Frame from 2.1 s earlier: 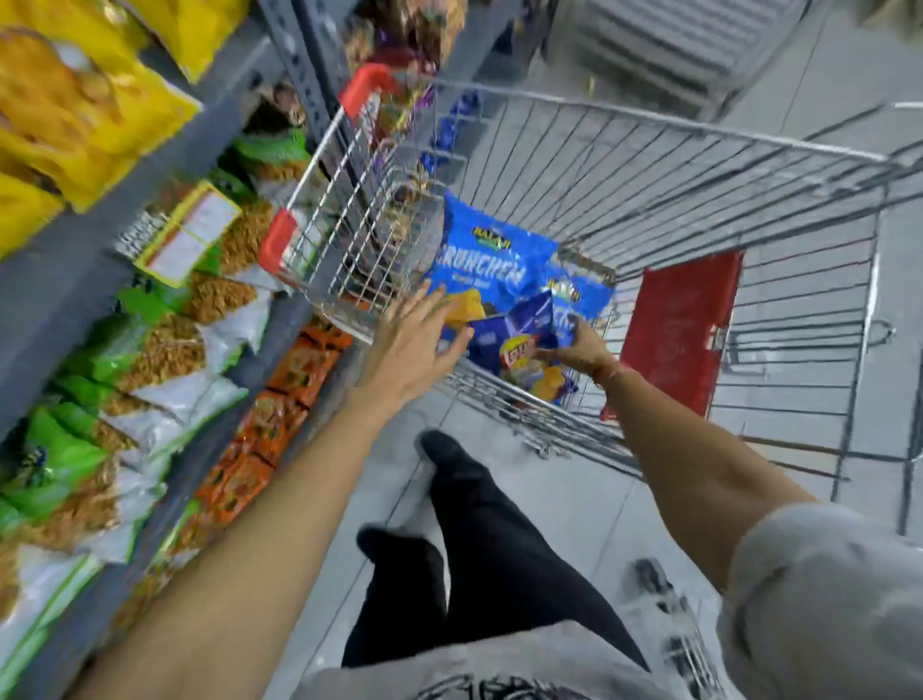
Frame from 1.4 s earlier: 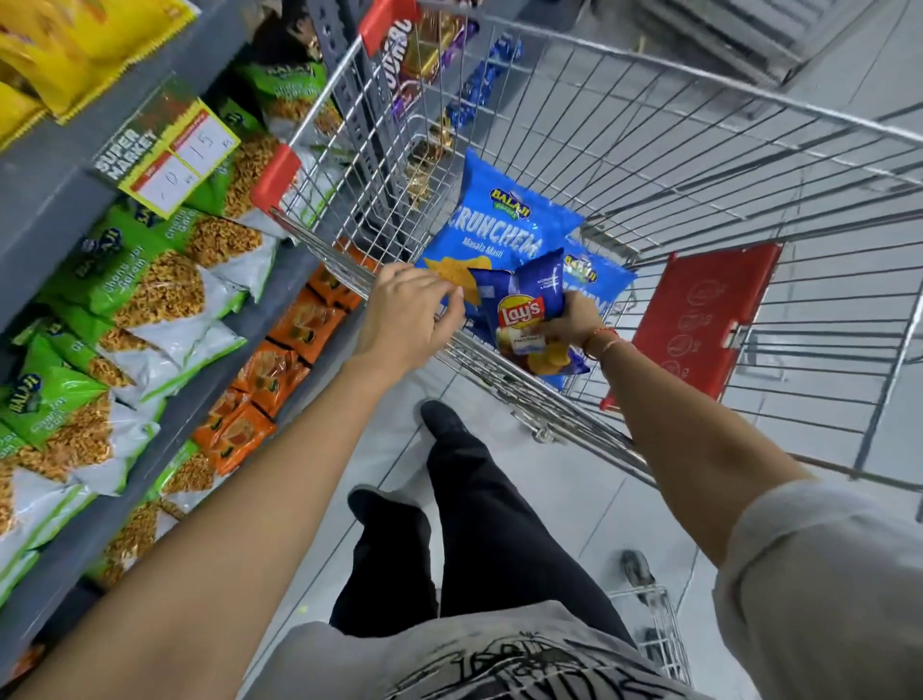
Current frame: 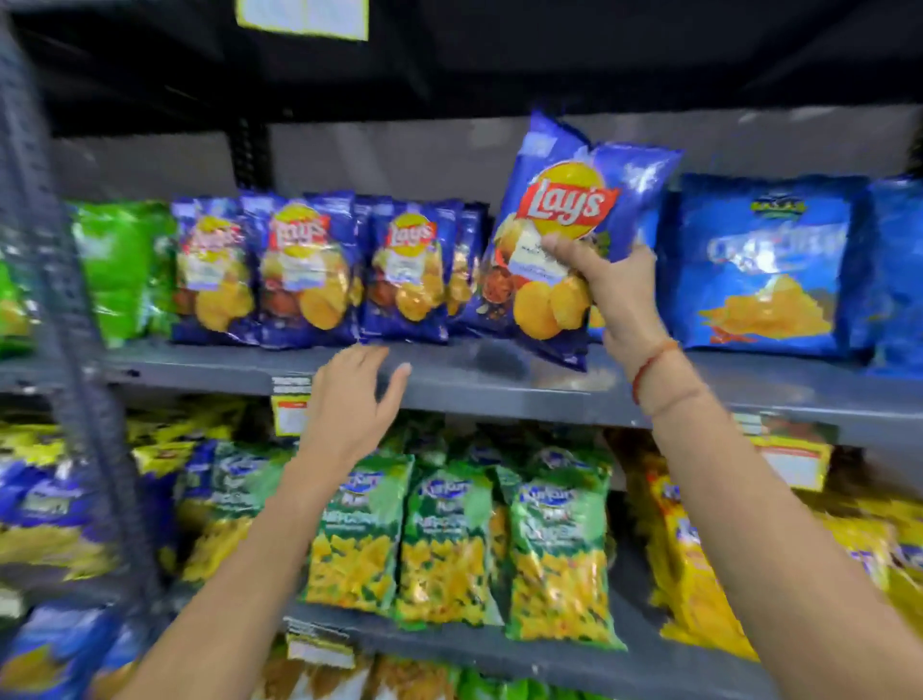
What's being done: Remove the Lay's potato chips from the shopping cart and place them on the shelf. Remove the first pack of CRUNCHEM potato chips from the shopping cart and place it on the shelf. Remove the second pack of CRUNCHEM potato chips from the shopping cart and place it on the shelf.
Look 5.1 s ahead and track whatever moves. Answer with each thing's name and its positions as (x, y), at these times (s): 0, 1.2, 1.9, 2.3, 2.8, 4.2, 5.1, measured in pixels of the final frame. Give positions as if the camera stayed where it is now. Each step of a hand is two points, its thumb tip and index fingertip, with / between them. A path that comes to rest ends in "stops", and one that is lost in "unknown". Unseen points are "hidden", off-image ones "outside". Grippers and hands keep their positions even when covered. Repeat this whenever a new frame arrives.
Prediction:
dark blue Lay's chips bag: (565, 241) (433, 278) stops
blue Balaji Crunchem chips bag: outside outside outside outside outside outside (838, 276)
left hand: (406, 366)/(385, 360) (581, 443)/(574, 416) outside outside outside (884, 252)/(820, 227) (881, 295)/(834, 254)
right hand: (542, 248)/(561, 230) (672, 365)/(685, 363) outside outside outside outside outside

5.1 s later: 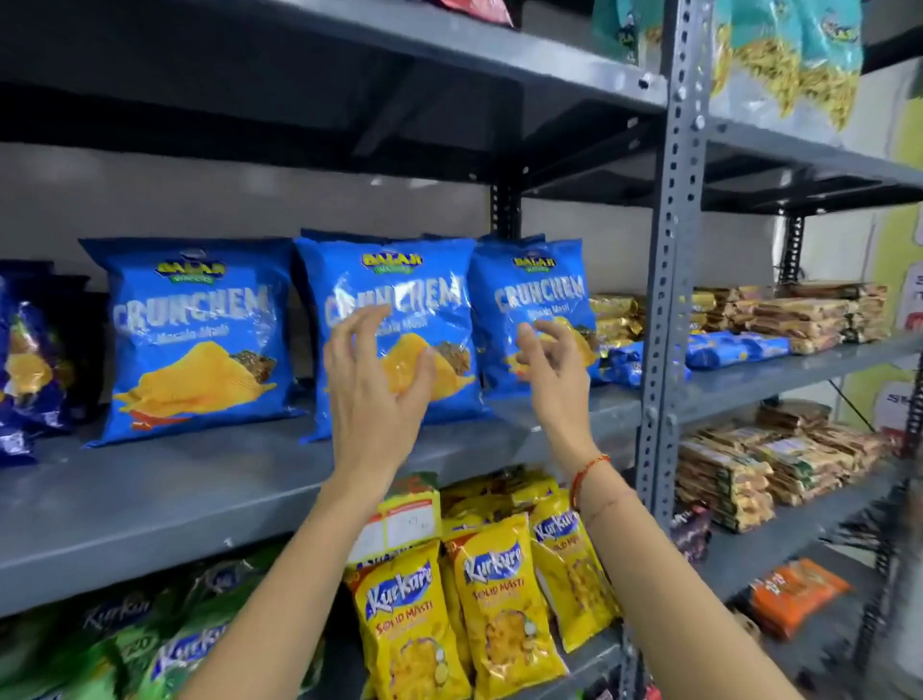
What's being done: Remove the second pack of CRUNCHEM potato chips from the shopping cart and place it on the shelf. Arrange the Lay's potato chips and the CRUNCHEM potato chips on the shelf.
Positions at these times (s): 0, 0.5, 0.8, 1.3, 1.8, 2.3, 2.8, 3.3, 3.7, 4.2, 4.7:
blue Balaji Crunchem chips bag: outside outside outside outside outside outside (710, 528) (366, 320) (170, 327) (177, 350) (173, 357)
left hand: (426, 347)/(390, 310) (738, 696)/(725, 658) outside outside outside outside (653, 517)/(636, 514) (290, 321)/(291, 326) (78, 316)/(104, 325) (103, 349)/(114, 369) outside
right hand: (522, 327)/(527, 325) (815, 688)/(809, 695) outside outside outside outside (726, 548)/(743, 537) (389, 330)/(421, 326) (185, 321)/(223, 305) (187, 338)/(237, 334) outside/(0, 306)

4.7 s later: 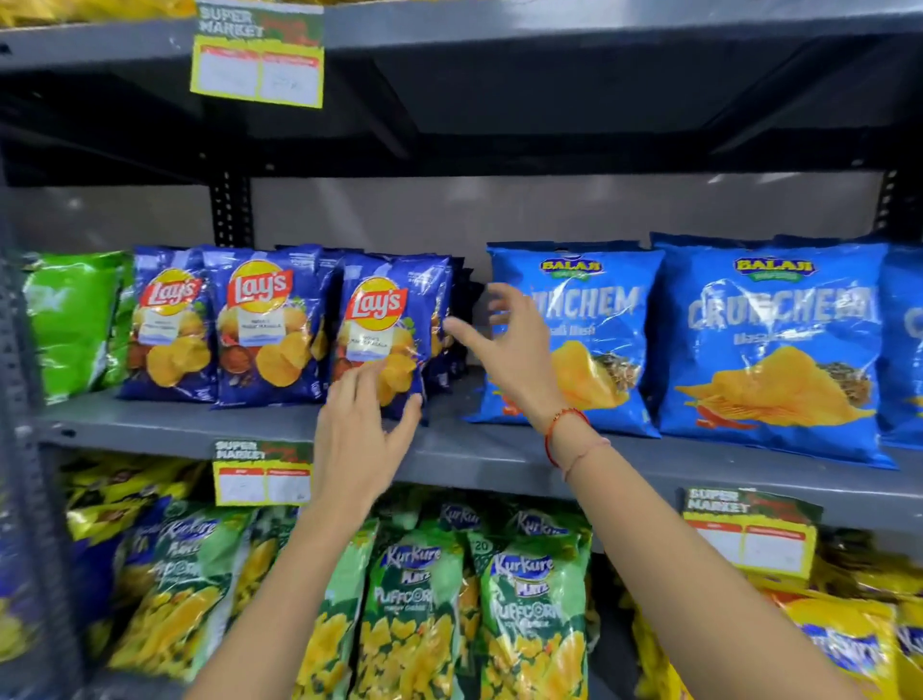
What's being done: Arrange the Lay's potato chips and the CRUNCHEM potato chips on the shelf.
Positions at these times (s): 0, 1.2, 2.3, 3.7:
dark blue Lay's chips bag: (385, 329) (371, 323) (365, 330) (365, 330)
left hand: (415, 396)/(386, 364) (356, 425)/(340, 425) (547, 316)/(532, 323) (738, 308)/(667, 306)
right hand: (445, 321)/(485, 288) (358, 373)/(417, 338) (579, 313)/(606, 307) (845, 306)/(873, 317)

